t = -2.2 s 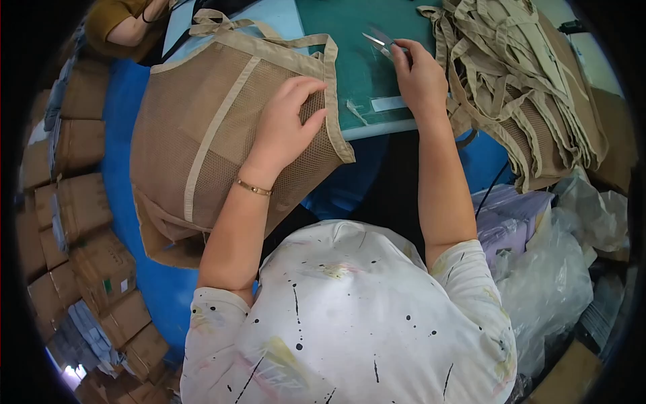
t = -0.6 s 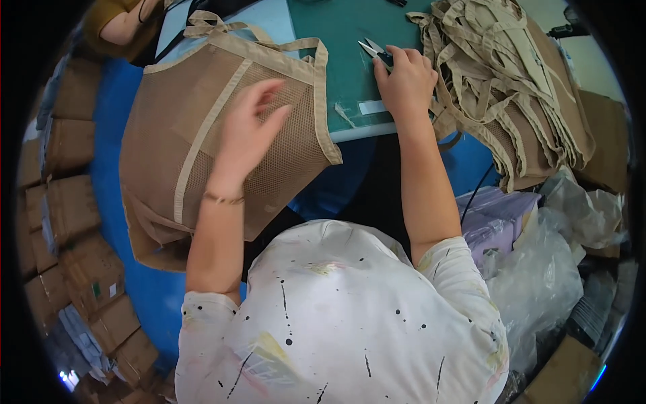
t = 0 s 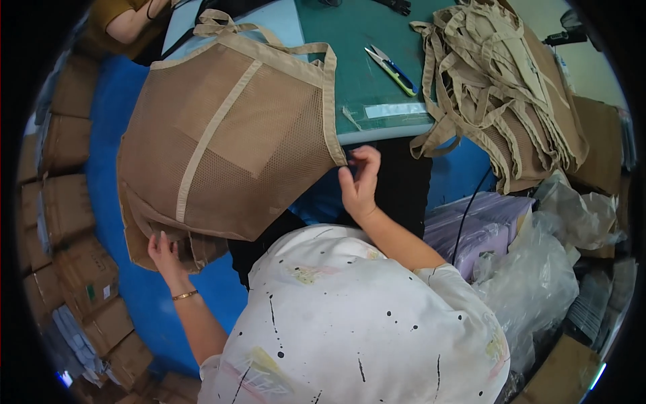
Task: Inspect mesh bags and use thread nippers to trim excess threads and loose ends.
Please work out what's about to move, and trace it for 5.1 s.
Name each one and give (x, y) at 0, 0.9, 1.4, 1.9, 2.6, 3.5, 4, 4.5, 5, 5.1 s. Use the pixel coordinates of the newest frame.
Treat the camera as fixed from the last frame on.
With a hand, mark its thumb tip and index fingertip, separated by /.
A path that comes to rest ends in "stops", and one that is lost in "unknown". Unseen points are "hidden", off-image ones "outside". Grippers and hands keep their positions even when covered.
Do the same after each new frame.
tan mesh tote bag: (227, 141) (239, 150) (229, 151) (205, 183) (202, 214) (198, 246) (202, 221) (155, 245) (64, 244) (75, 203)
left hand: (161, 232)/(154, 231) (197, 247)/(192, 231) (202, 242)/(198, 227) (124, 109)/(121, 110) (137, 118)/(148, 118) (131, 194)/(128, 181) (130, 232)/(122, 215) (153, 258)/(152, 248) (75, 214)/(70, 209) (101, 188)/(94, 176)
right hand: (341, 165)/(359, 149) (337, 84)/(337, 68) (261, 65)/(285, 34) (249, 153)/(239, 117) (280, 200)/(248, 187) (247, 250)/(213, 245) (242, 181)/(205, 165) (210, 280)/(184, 277) (246, 195)/(215, 181) (253, 185)/(225, 169)

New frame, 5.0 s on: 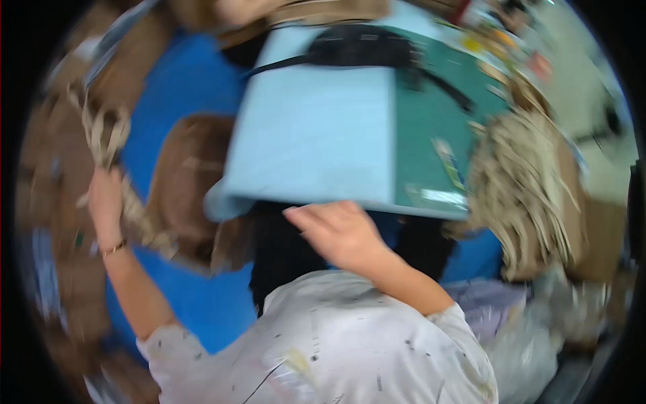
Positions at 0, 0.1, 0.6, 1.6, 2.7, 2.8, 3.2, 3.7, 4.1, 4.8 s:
tan mesh tote bag: (89, 192) (115, 160) (185, 174) (175, 200) stops
tan mesh tote bag: (553, 182) (553, 182) (553, 182) (553, 185) (426, 104) (419, 135) (273, 151) (219, 192) (115, 81) (259, 121)
left hand: (112, 171)/(107, 162) (145, 161)/(142, 146) (180, 188)/(166, 180) (384, 230)/(405, 214) (277, 169)/(302, 155) (215, 196)/(259, 168) (181, 244)/(191, 220) (104, 220)/(127, 172) unknown
right hand: (314, 232)/(295, 211) (321, 225)/(306, 204) (550, 196)/(562, 192) (564, 248)/(563, 249) unknown

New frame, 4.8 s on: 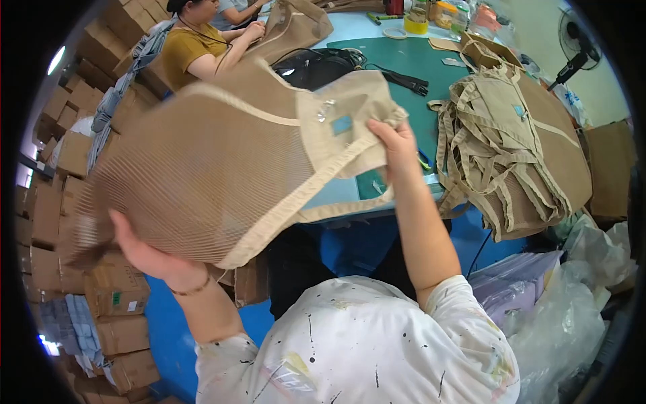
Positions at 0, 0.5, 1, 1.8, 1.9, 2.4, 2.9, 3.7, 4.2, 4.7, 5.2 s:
blue and green thread nippers: (423, 159) hidden hidden (415, 145) (416, 146) (463, 152) (387, 210) (402, 201) (393, 207) (383, 212) (384, 212)
tan mesh tote bag: (222, 162) (284, 185) (270, 186) (280, 184) stops
left hand: (116, 212)/(129, 173) (206, 264)/(206, 259) (367, 212)/(364, 189) (360, 194)/(358, 191) (360, 193)/(358, 190) (358, 191)/(355, 189) (360, 187)/(356, 186) (353, 205)/(349, 199) (357, 198)/(359, 192) (358, 204)/(352, 192) (359, 207)/(353, 192)
right hand: (371, 121)/(373, 103) (400, 172)/(411, 158) (408, 161)/(400, 133) (425, 163)/(423, 152) (425, 164)/(424, 152) (460, 164)/(468, 158) (386, 218)/(391, 197) (398, 211)/(405, 191) (389, 215)/(398, 196) (383, 221)/(391, 200) (383, 220)/(390, 201)

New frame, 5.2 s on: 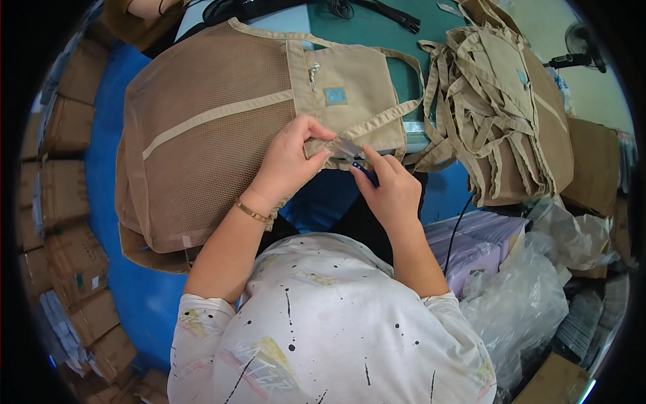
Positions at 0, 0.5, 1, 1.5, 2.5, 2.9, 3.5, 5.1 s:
blue and green thread nippers: (357, 161) (358, 157) (359, 158) (355, 159) (419, 132) (413, 88) (272, 143) (370, 87)
tan mesh tote bag: (228, 123) (228, 122) (228, 122) (228, 123) (228, 123) (225, 120) (203, 130) (225, 123)
left hand: (326, 152)/(320, 133) (325, 152)/(321, 133) (324, 145)/(322, 138) (326, 142)/(322, 136) (327, 165)/(331, 140) (325, 164)/(324, 146) (312, 135)/(306, 116) (291, 164)/(285, 137)
right hand: (355, 170)/(367, 148) (356, 167)/(369, 146) (360, 170)/(371, 148) (355, 169)/(363, 151) (403, 133)/(407, 131) (408, 96)/(424, 91) (281, 159)/(270, 127) (366, 98)/(373, 89)

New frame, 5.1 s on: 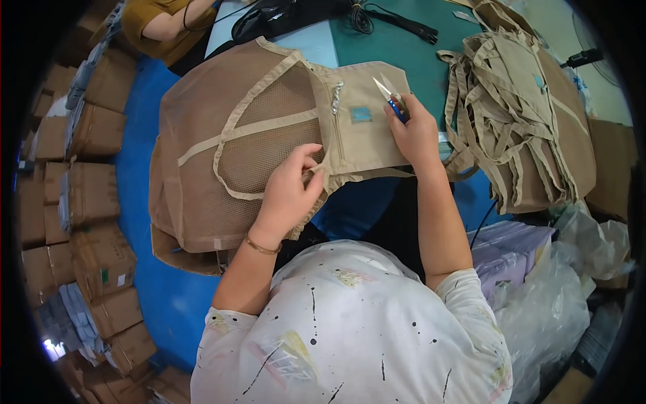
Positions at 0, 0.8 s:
blue and green thread nippers: (392, 100) (356, 165)
right hand: (389, 111)/(395, 102) (326, 173)/(343, 166)

